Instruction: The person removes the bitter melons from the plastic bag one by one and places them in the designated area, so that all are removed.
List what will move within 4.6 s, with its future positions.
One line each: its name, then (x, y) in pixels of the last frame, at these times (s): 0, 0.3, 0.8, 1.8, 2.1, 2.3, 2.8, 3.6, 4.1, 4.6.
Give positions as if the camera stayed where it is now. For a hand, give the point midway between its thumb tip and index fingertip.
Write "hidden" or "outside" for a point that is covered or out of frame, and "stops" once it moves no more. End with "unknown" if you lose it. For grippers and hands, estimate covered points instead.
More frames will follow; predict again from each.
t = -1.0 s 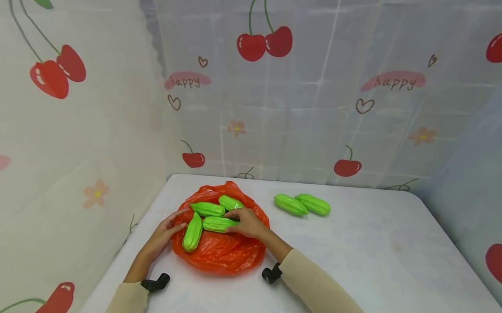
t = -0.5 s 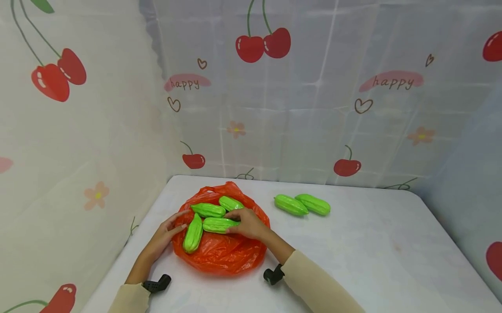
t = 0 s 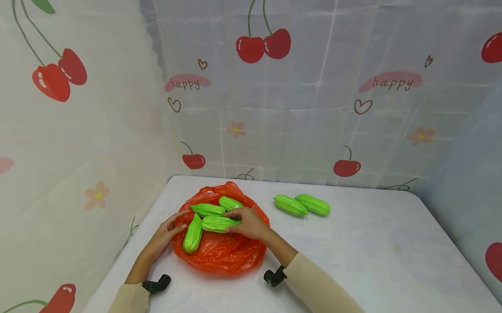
green bitter melon: (220, 224) (220, 225) (221, 223) (225, 226) (229, 225) (234, 226) (248, 227) (270, 221) (277, 217) (285, 214)
right hand: (225, 224) (226, 224) (227, 223) (231, 226) (237, 226) (241, 227) (254, 228) (275, 224) (282, 221) (290, 217)

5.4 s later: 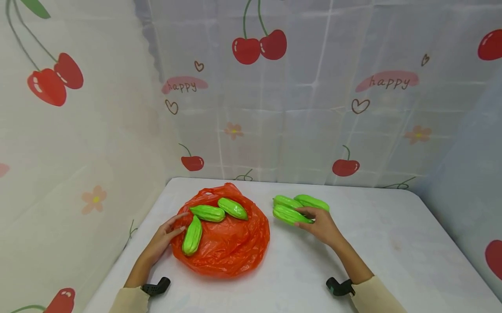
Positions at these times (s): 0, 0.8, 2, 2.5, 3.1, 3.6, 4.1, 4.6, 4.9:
right hand: (297, 218) (301, 220) (304, 216) (288, 216) (254, 211) (241, 208) (238, 206) stops

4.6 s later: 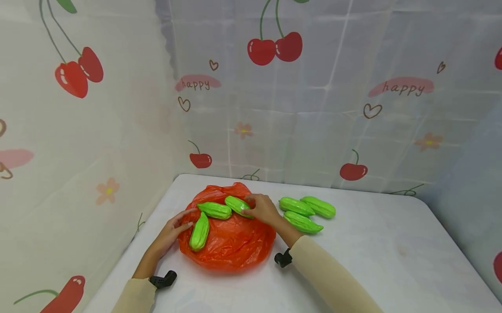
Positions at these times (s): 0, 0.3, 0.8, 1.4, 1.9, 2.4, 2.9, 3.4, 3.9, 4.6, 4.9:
green bitter melon: (239, 206) (239, 206) (239, 206) (239, 206) (239, 205) (240, 205) (241, 207) (247, 210) (258, 212) (271, 208) (276, 205)
right hand: (245, 206) (244, 208) (245, 208) (245, 206) (246, 206) (246, 207) (249, 209) (255, 212) (265, 215) (280, 212) (285, 210)

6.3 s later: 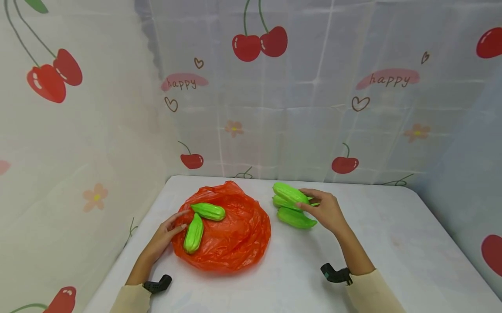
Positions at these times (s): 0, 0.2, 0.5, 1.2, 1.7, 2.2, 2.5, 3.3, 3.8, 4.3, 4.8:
green bitter melon: (293, 195) (297, 194) (301, 193) (312, 191) (322, 191) (332, 193) (334, 195) (337, 202) stops
right hand: (300, 198) (304, 197) (309, 196) (321, 194) (331, 195) (339, 196) (342, 197) (345, 205) (346, 205) (349, 201) (346, 195)

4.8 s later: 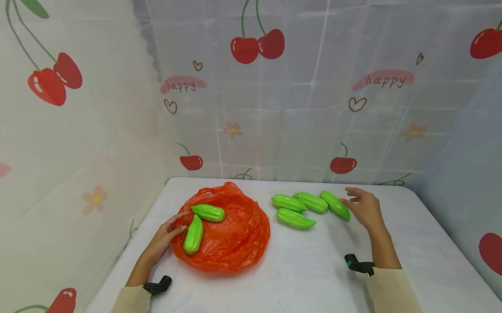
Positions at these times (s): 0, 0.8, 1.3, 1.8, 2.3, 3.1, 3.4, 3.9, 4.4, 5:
right hand: (345, 194) (314, 190) (287, 199) (258, 204) (233, 208) (219, 211) stops

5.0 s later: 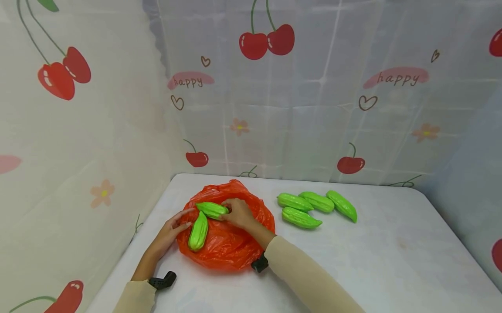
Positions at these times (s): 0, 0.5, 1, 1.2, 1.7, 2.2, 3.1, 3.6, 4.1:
green bitter melon: (213, 210) (213, 209) (216, 205) (217, 205) (218, 206) (220, 211) (229, 215) (237, 214) (247, 214)
right hand: (221, 211) (222, 208) (226, 205) (227, 204) (228, 206) (232, 210) (242, 214) (252, 214) (264, 213)

